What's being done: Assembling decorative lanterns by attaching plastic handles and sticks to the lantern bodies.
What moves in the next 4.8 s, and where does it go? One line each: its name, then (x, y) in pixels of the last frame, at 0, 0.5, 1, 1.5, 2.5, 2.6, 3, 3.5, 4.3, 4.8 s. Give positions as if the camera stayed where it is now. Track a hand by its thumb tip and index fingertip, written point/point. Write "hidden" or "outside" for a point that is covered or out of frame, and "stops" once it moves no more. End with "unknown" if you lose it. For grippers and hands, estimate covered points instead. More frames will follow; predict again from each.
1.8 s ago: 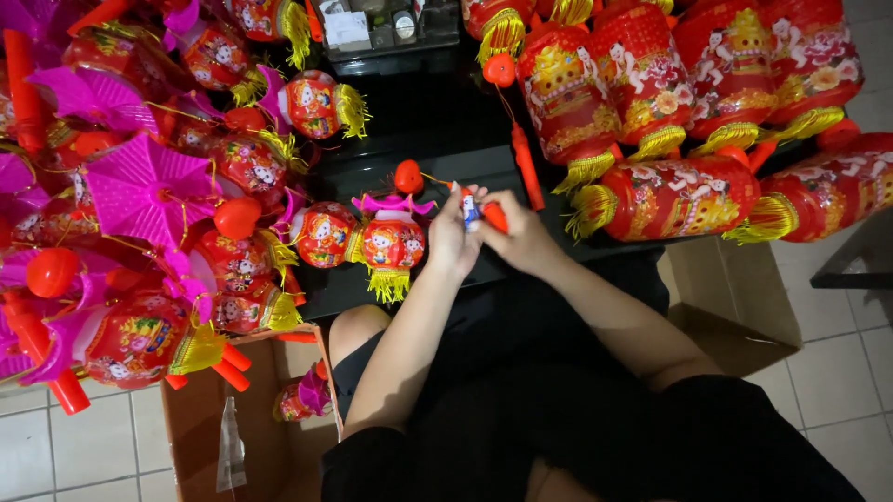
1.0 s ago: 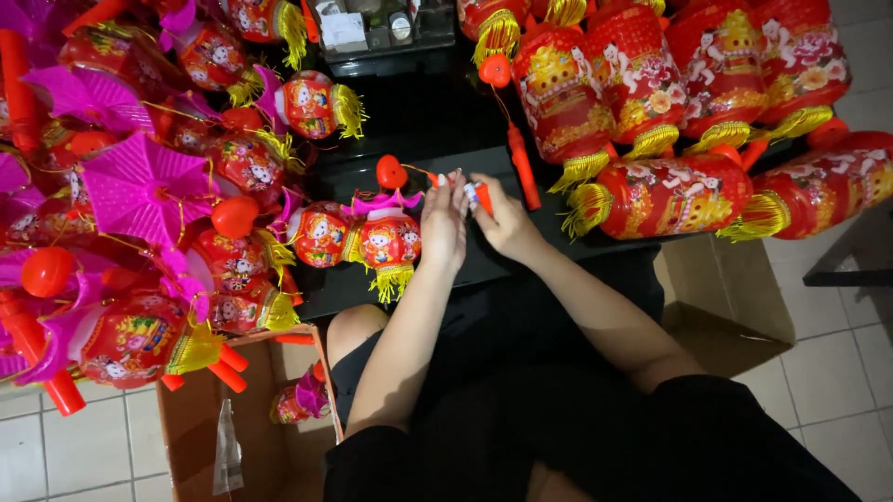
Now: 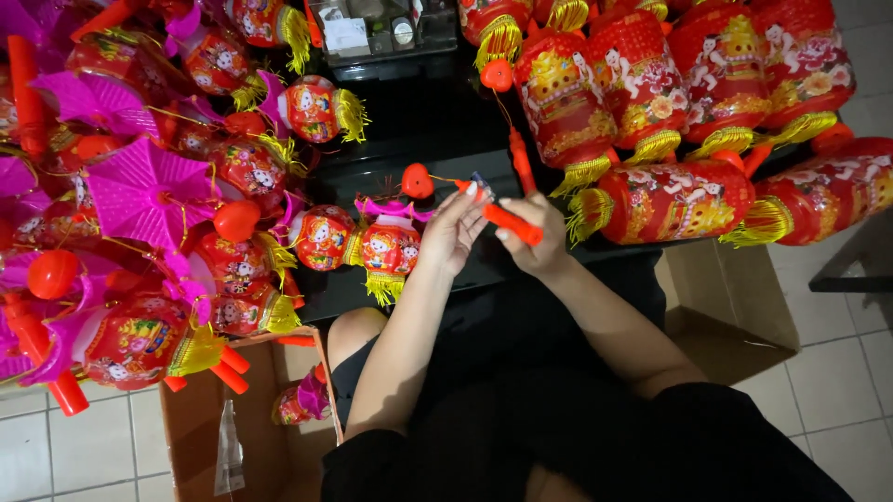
red plastic lantern handle: (511, 223) (492, 211) (486, 213) (489, 211) (494, 211) (496, 211) (496, 208) stops
left hand: (475, 189)/(473, 191) (463, 182)/(458, 194) (449, 180)/(454, 187) (455, 182)/(455, 185) (460, 184)/(463, 178) stops
right hand: (496, 234)/(502, 205) (494, 225)/(492, 224) (491, 226)/(492, 220) (494, 223)/(501, 211) (491, 218)/(500, 205) (494, 216)/(502, 203) (503, 211)/(508, 218) (497, 216)/(506, 217) (495, 213)/(489, 221) (493, 215)/(495, 219)

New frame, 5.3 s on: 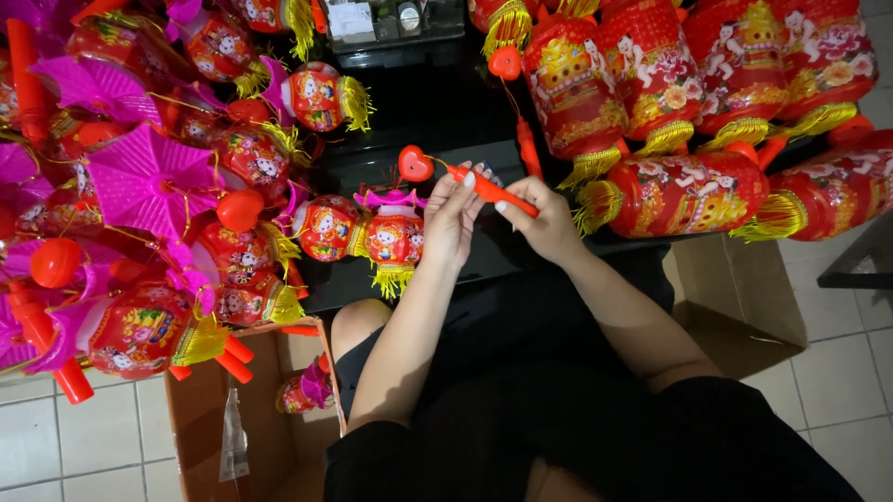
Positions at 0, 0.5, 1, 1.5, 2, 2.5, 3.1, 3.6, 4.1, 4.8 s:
small round red lantern with magenta roof: (395, 237) (395, 237) (395, 237) (392, 245) (464, 199) (517, 259) (469, 210) (470, 208) (469, 200) (471, 214)
red plastic lantern handle: (498, 195) (500, 197) (498, 197) (500, 200) (525, 184) (580, 154) (522, 186) stops
left hand: (473, 179)/(469, 165) (476, 180)/(472, 165) (479, 182)/(474, 167) (489, 190)/(483, 165) (500, 293)/(507, 261) (517, 282)/(519, 224) (450, 206)/(459, 183) (442, 219)/(463, 203) (426, 193)/(473, 198) (483, 259)/(460, 196)
right hand: (498, 204)/(505, 196) (494, 209)/(507, 189) (492, 212)/(503, 193) (511, 197)/(502, 203) (528, 203)/(533, 188) (595, 161)/(560, 172) (523, 190)/(507, 179) (532, 187)/(506, 186) (539, 176)/(514, 196) (514, 209)/(515, 206)

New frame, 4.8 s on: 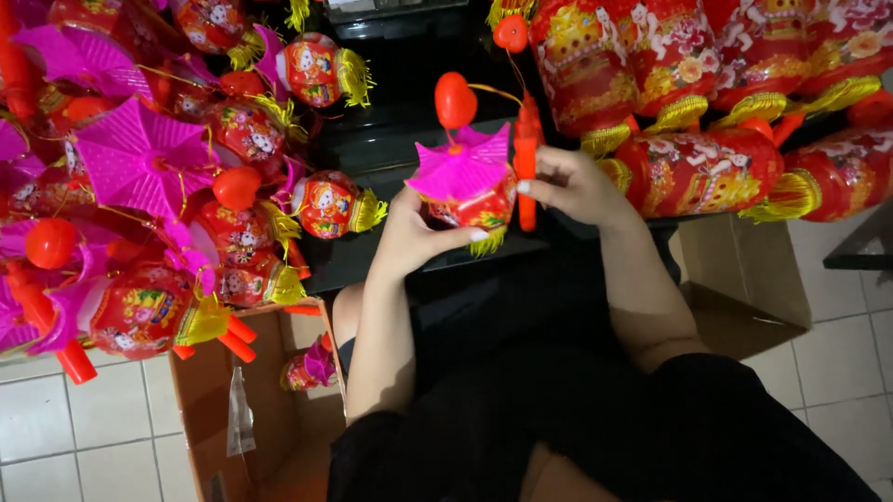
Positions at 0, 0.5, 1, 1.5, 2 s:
small round red lantern with magenta roof: (470, 192) (482, 189) (477, 191) (462, 210) (464, 206)
red plastic lantern handle: (526, 165) (539, 180) (538, 189) (517, 166) (504, 177)
left hand: (483, 239)/(459, 173) (468, 221)/(489, 220) (471, 232)/(461, 188) (465, 226)/(452, 182) (464, 213)/(451, 189)
right hand: (515, 187)/(516, 184) (537, 205)/(525, 184) (524, 197)/(524, 170) (514, 173)/(500, 168) (497, 184)/(483, 165)

